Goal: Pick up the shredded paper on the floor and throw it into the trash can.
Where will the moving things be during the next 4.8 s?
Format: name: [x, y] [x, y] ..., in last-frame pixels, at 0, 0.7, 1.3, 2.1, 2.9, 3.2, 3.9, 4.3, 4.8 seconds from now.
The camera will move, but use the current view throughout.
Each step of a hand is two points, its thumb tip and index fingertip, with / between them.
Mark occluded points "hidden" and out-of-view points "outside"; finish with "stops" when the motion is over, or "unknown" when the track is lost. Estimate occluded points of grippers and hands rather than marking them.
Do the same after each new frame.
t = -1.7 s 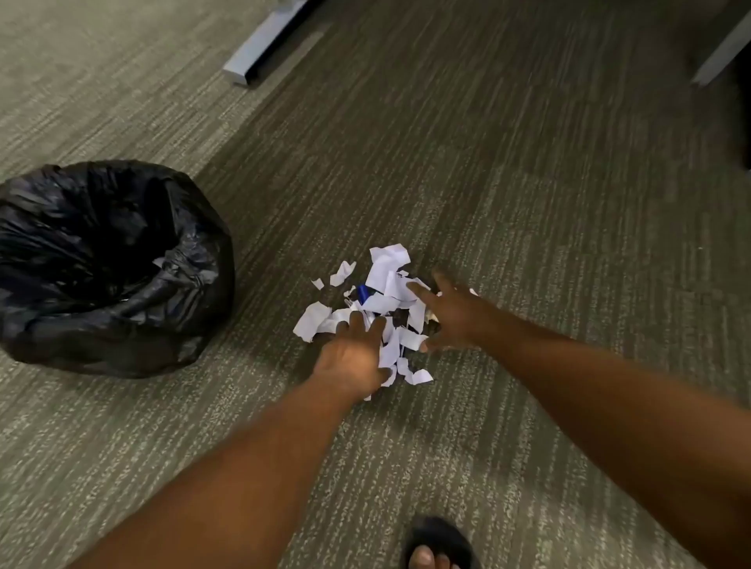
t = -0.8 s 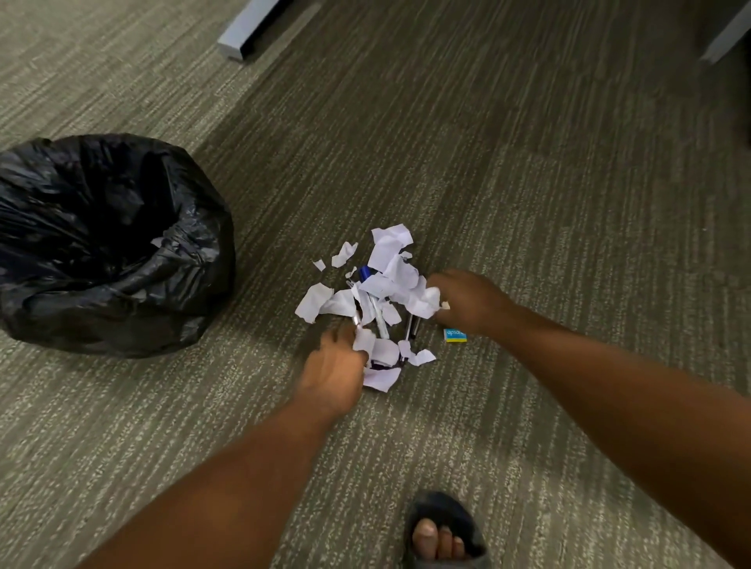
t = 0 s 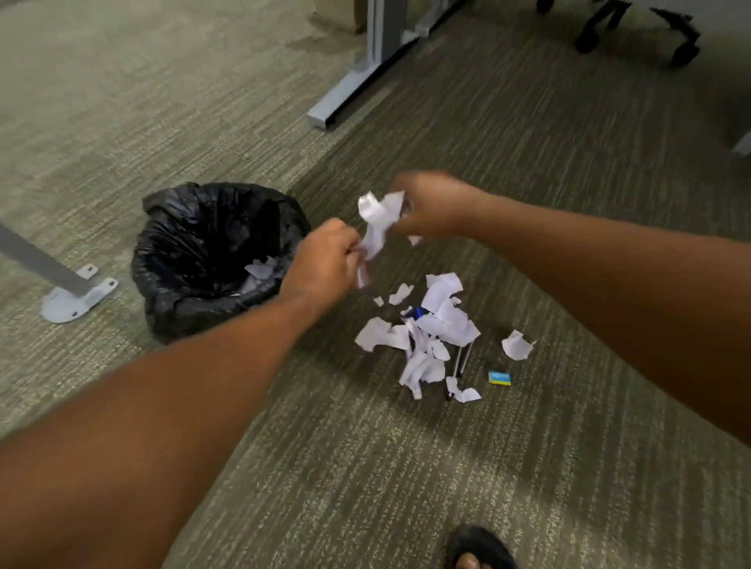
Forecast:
bunch of white paper scraps: [378, 223] [241, 278] [241, 278] [241, 278] [241, 278] [241, 278] hidden hidden hidden
bunch of white paper scraps: [448, 319] [448, 319] [448, 319] [448, 319] [436, 323] [440, 296] [242, 240] [249, 280] [249, 280]
left hand: [358, 251]/[352, 258] [206, 223]/[213, 213] [380, 322]/[382, 298] [394, 353]/[395, 322] [361, 301]/[361, 303] [358, 271]/[364, 264] [210, 236]/[200, 195] [247, 230]/[251, 198] [368, 312]/[371, 301]
right hand: [391, 228]/[395, 208] [269, 218]/[275, 205] [482, 325]/[510, 312] [510, 330]/[507, 322] [446, 338]/[450, 332] [447, 304]/[451, 296] [249, 220]/[262, 199] [311, 217]/[311, 211] [410, 333]/[405, 297]

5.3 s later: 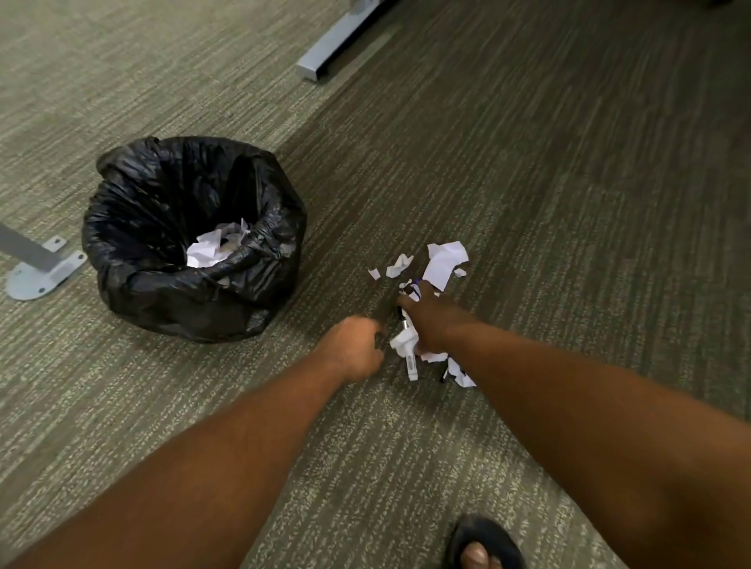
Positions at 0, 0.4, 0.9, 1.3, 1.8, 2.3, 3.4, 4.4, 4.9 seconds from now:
bunch of white paper scraps: [407, 338] [422, 313] [477, 349] [469, 385] [470, 394] [432, 324] [210, 243] stops
left hand: [379, 351]/[379, 334] [398, 347]/[402, 339] [432, 359]/[445, 330] [441, 344]/[444, 331] [403, 309]/[406, 315] [362, 266]/[370, 258] [197, 226]/[195, 212] [393, 279]/[400, 267] [412, 311]/[415, 290]
right hand: [424, 351]/[404, 306] [435, 312]/[427, 297] [486, 357]/[477, 347] [486, 406]/[463, 370] [476, 390]/[463, 391] [421, 310]/[416, 307] [240, 168]/[252, 138] [434, 281]/[442, 235] [435, 279]/[439, 265]

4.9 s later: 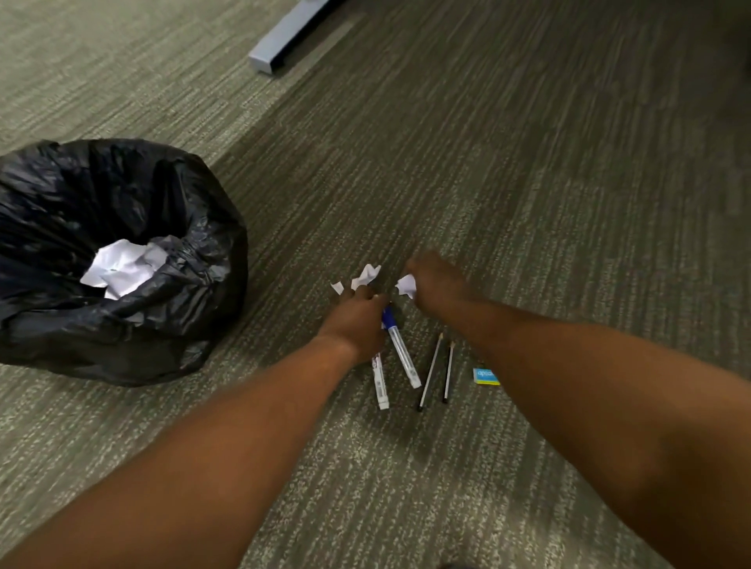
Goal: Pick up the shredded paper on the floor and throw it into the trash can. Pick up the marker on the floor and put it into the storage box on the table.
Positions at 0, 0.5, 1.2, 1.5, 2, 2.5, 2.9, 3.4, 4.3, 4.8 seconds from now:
bunch of white paper scraps: [407, 285] [402, 267] [387, 287] [397, 282] [405, 280] [271, 179] [101, 205] [124, 265] stops
left hand: [380, 329]/[384, 304] [347, 295]/[355, 293] [328, 314]/[340, 311] [318, 313]/[315, 284] [305, 309]/[316, 312] [209, 188]/[226, 182] [71, 230]/[87, 221] [85, 224]/[117, 218] [364, 375]/[357, 379] [376, 378]/[363, 377]
right hand: [406, 291]/[410, 274] [405, 282]/[409, 263] [373, 295]/[393, 293] [391, 295]/[403, 283] [396, 297]/[410, 273] [257, 196]/[269, 182] [78, 202]/[110, 176] [174, 178]/[161, 177] [394, 341]/[404, 328] [394, 343]/[402, 339]

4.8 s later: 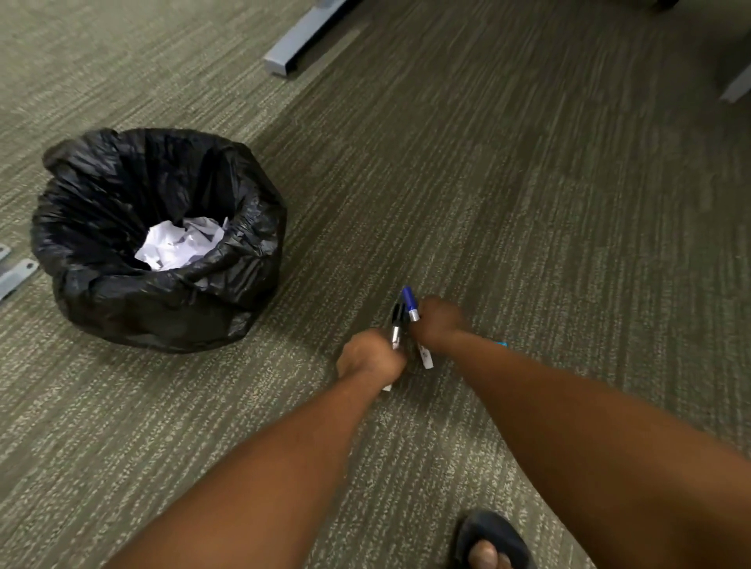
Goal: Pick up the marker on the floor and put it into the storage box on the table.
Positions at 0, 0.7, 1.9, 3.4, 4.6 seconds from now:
black-capped marker: [394, 340] [367, 232] hidden hidden hidden
blue-capped marker: [418, 327] [376, 239] hidden hidden hidden
left hand: [398, 350]/[384, 351] [365, 245]/[361, 247] unknown
right hand: [412, 320]/[418, 318] [369, 254]/[363, 242] unknown

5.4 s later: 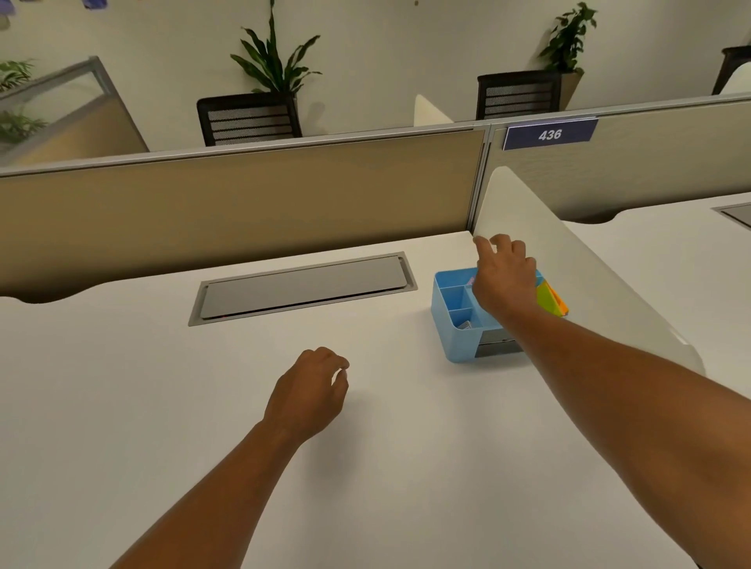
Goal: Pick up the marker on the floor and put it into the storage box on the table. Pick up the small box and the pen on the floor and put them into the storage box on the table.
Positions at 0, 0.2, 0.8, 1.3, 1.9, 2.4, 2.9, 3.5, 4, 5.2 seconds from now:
left hand: [341, 368]/[348, 361] [332, 375]/[340, 367] [225, 480]/[218, 411] outside unknown
right hand: [477, 277]/[479, 242] [481, 287]/[482, 246] [377, 369]/[369, 329] outside outside outside outside outside outside outside

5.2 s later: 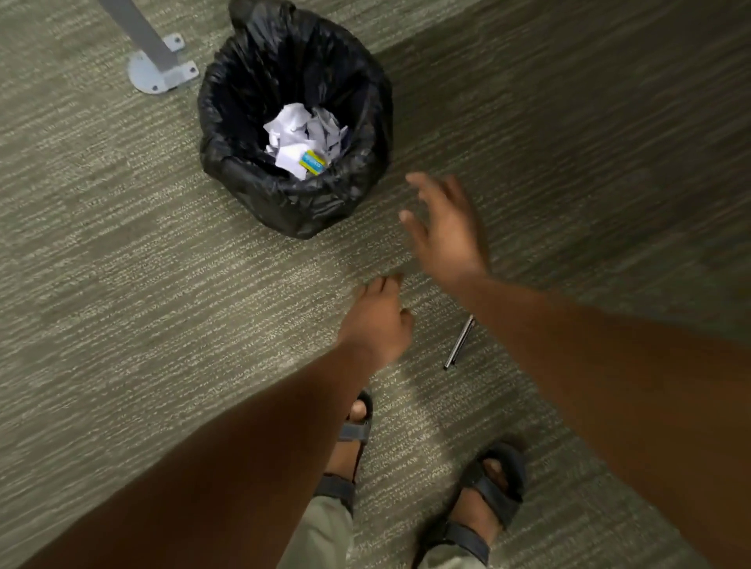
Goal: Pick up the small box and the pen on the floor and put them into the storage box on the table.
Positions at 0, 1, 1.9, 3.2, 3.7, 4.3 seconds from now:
left hand: [406, 307]/[397, 269] [428, 361]/[427, 336] [470, 330]/[467, 340] unknown
right hand: [409, 211]/[412, 176] [459, 341]/[472, 343] [456, 339]/[468, 332] unknown

